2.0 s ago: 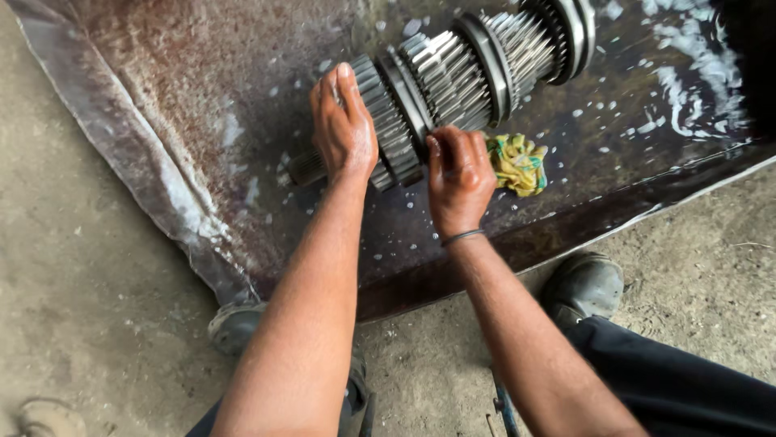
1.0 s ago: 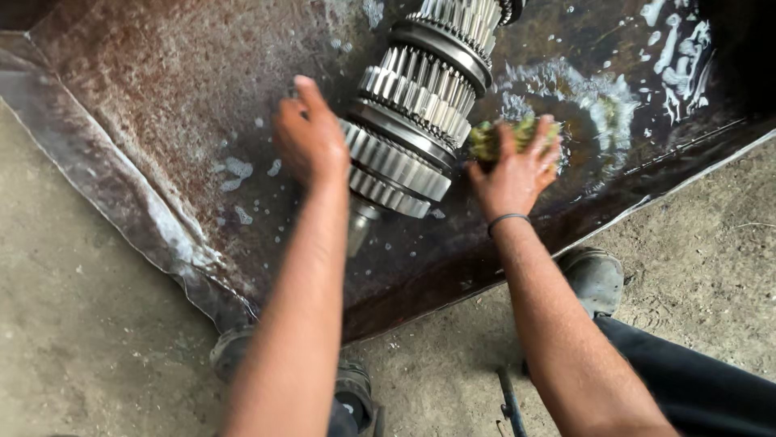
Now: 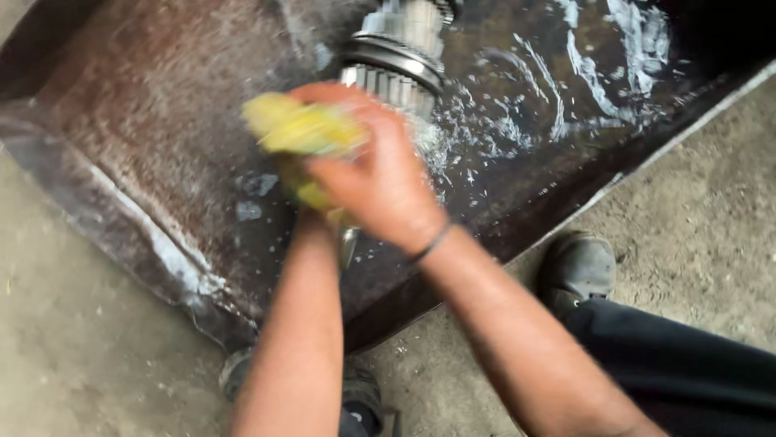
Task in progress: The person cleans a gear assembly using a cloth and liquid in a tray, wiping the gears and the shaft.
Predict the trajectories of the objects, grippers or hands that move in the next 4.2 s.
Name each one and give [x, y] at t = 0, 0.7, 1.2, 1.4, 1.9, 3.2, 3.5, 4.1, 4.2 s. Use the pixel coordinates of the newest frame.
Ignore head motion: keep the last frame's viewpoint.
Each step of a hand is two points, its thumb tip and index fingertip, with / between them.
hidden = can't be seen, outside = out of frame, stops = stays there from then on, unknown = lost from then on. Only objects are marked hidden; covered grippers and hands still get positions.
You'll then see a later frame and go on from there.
steel gear shaft assembly: [386, 87] [376, 121] [375, 90] [366, 109] [362, 103] [374, 103] [375, 102] [365, 101] [368, 98]
yellow-green cloth: [306, 140] [422, 103] [369, 100] [373, 44] [355, 62] [356, 14] [426, 8] [498, 52] [512, 47]
left hand: [314, 115]/[325, 101] [328, 108]/[322, 97] [336, 109]/[324, 93] [331, 111]/[321, 99] [327, 107]/[316, 94] [325, 111]/[317, 101] [326, 113]/[318, 101] [320, 108]/[311, 99] [321, 107]/[313, 98]
right hand: [309, 155]/[299, 102] [419, 119]/[433, 81] [381, 145]/[392, 96] [400, 66]/[423, 25] [417, 81]/[411, 40] [366, 17]/outside [446, 12]/[461, 6] [486, 87]/[506, 54] [489, 89]/[504, 56]

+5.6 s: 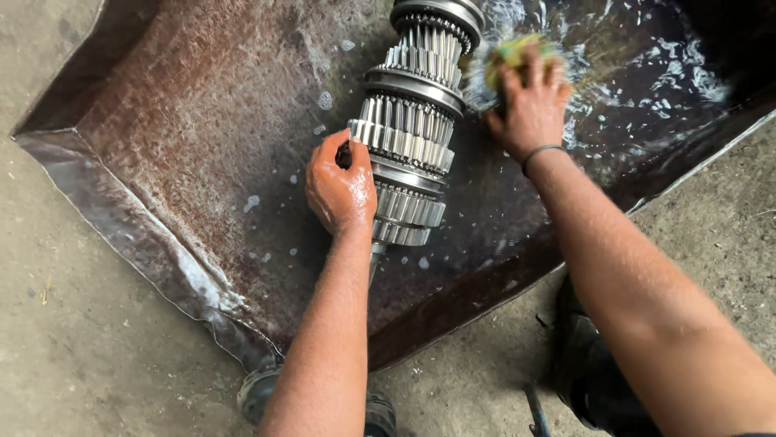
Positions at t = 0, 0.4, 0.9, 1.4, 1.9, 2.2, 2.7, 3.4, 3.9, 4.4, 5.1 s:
steel gear shaft assembly: [406, 134] [407, 131] [390, 146] [397, 136] [416, 221] [433, 183] [419, 208] [424, 153] [385, 78] [372, 63] [381, 51]
yellow-green cloth: [519, 63] [531, 82] [464, 200] [243, 236] [241, 241] [294, 199] [382, 219] [556, 164] [568, 53] [540, 46] [480, 158]
left hand: [355, 140]/[347, 133] [356, 138]/[348, 131] [360, 144]/[336, 128] [365, 173]/[353, 148] [352, 249]/[368, 232] [335, 312]/[344, 297] [365, 254]/[367, 235] [381, 239]/[380, 228] [396, 230]/[360, 200] [398, 217]/[368, 198] [407, 207]/[377, 189]
right hand: [496, 111]/[507, 60] [503, 123]/[512, 74] [464, 163]/[452, 155] [246, 252]/[221, 224] [182, 264]/[207, 190] [243, 217]/[240, 155] [359, 251]/[364, 201] [546, 198]/[542, 147] [560, 74]/[565, 33] [510, 140]/[510, 85] [493, 172]/[484, 139]

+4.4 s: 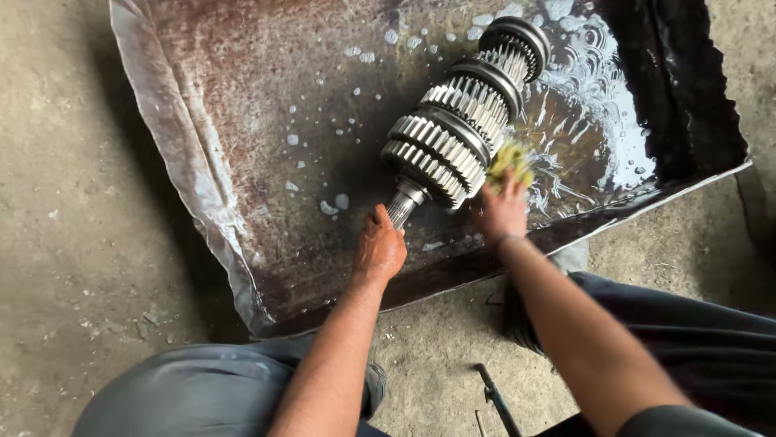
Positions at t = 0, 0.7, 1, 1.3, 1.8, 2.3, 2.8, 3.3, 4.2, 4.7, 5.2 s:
steel gear shaft assembly: [461, 119] [465, 116] [484, 116] [499, 128] [500, 140] [505, 140] [509, 141] [482, 134] [464, 129] [463, 133] [486, 136]
yellow-green cloth: [510, 166] [459, 217] [458, 237] [450, 238] [422, 230] [424, 243] [468, 258] [529, 205] [511, 203] [453, 251] [399, 240]
left hand: [401, 231]/[382, 210] [410, 226]/[391, 206] [419, 217]/[403, 198] [435, 205]/[429, 209] [409, 198]/[414, 209] [414, 201]/[418, 213] [437, 210]/[427, 226] [429, 234]/[406, 208] [409, 235]/[399, 220] [423, 214]/[400, 206] [414, 215]/[422, 221]
right hand: [477, 214]/[487, 181] [465, 228]/[464, 206] [468, 224]/[456, 227] [441, 239]/[444, 207] [421, 246]/[426, 220] [418, 279]/[412, 263] [474, 262]/[476, 238] [529, 204]/[544, 194] [468, 236]/[486, 197] [467, 225]/[452, 233] [401, 235]/[391, 218]

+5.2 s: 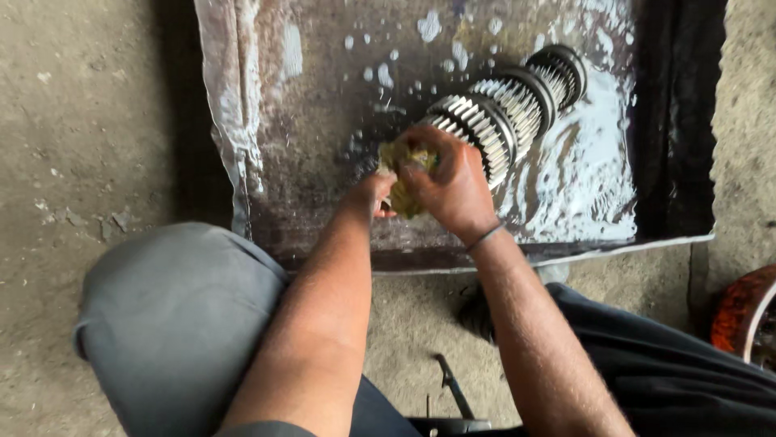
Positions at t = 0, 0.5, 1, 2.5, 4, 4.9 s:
steel gear shaft assembly: [500, 121] [493, 116] [490, 115] [488, 115] [457, 109] [467, 123]
yellow-green cloth: [406, 172] [407, 175] [400, 173] [491, 200] [535, 166] [466, 223]
left hand: [401, 169]/[405, 179] [383, 152]/[391, 169] [374, 135]/[378, 159] [396, 186]/[393, 166] [458, 199]/[448, 203] [440, 203]/[449, 211]
right hand: [411, 168]/[408, 147] [390, 210]/[380, 188] [410, 202]/[397, 174] [497, 200]/[507, 195] [489, 181]/[528, 156] [456, 219]/[460, 186]

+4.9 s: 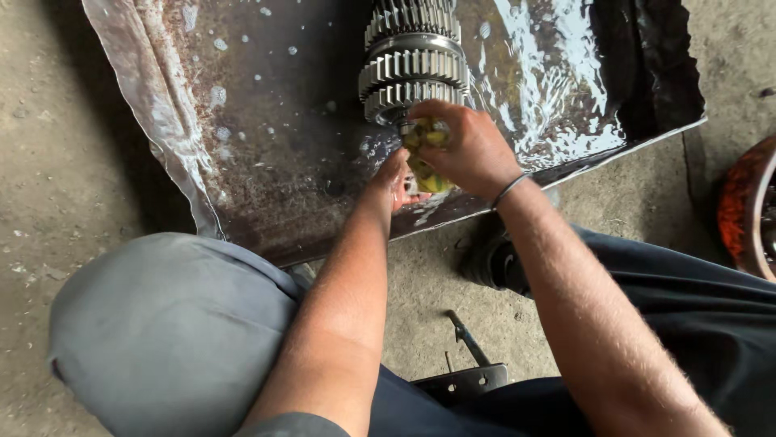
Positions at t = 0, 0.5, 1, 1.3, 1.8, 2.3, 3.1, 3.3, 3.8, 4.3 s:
steel gear shaft assembly: [413, 51] [405, 54] [397, 49] [393, 56] [393, 56] [398, 51] [398, 45] [403, 41] [372, 10] outside
yellow-green cloth: [428, 153] [406, 152] [404, 162] [404, 149] [406, 156] [412, 157] [412, 178] [418, 179] [344, 180] [426, 82]
left hand: [409, 144]/[423, 151] [397, 136]/[422, 155] [368, 131]/[403, 160] [367, 131]/[372, 151] [382, 146]/[372, 167] [383, 142]/[379, 160] [388, 129]/[393, 149] [406, 137]/[391, 149] [355, 131]/[329, 123] [307, 83]/[287, 71]
right hand: [417, 151]/[411, 116] [403, 188]/[390, 161] [399, 183]/[397, 167] [400, 166]/[399, 147] [401, 169]/[401, 150] [406, 154]/[418, 142] [404, 171]/[406, 154] [413, 175]/[410, 158] [335, 162]/[343, 152] [422, 97]/[432, 72]

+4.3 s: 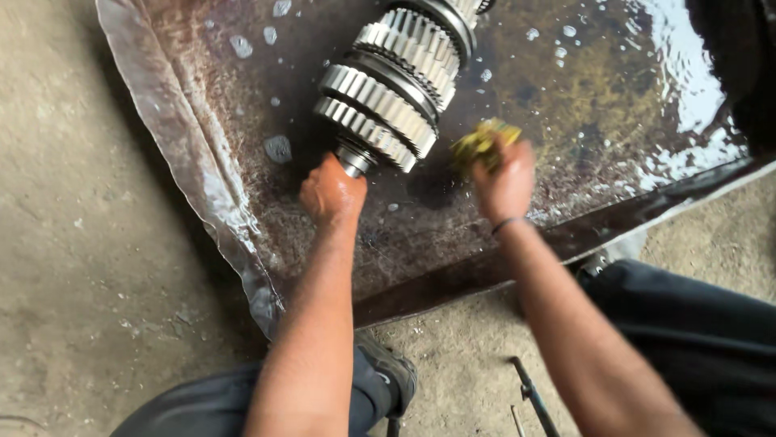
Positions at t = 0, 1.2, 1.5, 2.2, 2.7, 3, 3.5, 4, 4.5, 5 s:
steel gear shaft assembly: [400, 67] [431, 85] [432, 96] [442, 91] [452, 120] [445, 121] [434, 131] [431, 131] stops
yellow-green cloth: [484, 147] [493, 131] [514, 149] [449, 86] [347, 109] [373, 137] [499, 73] [488, 99] [548, 148] [527, 115]
left hand: [357, 176]/[338, 168] [325, 157]/[313, 133] [327, 160]/[303, 121] [310, 151]/[309, 122] [351, 169]/[335, 159] [347, 193]/[338, 180] [338, 193]/[323, 168] [330, 193]/[320, 159] [325, 190]/[317, 164] [331, 193]/[317, 165]
right hand: [480, 164]/[490, 135] [478, 159]/[487, 131] [542, 126]/[516, 117] [473, 76]/[441, 32] [336, 143]/[353, 93] [364, 172]/[360, 141] [474, 89]/[495, 72] [476, 100]/[490, 86] [521, 149]/[557, 136] [529, 114]/[535, 107]

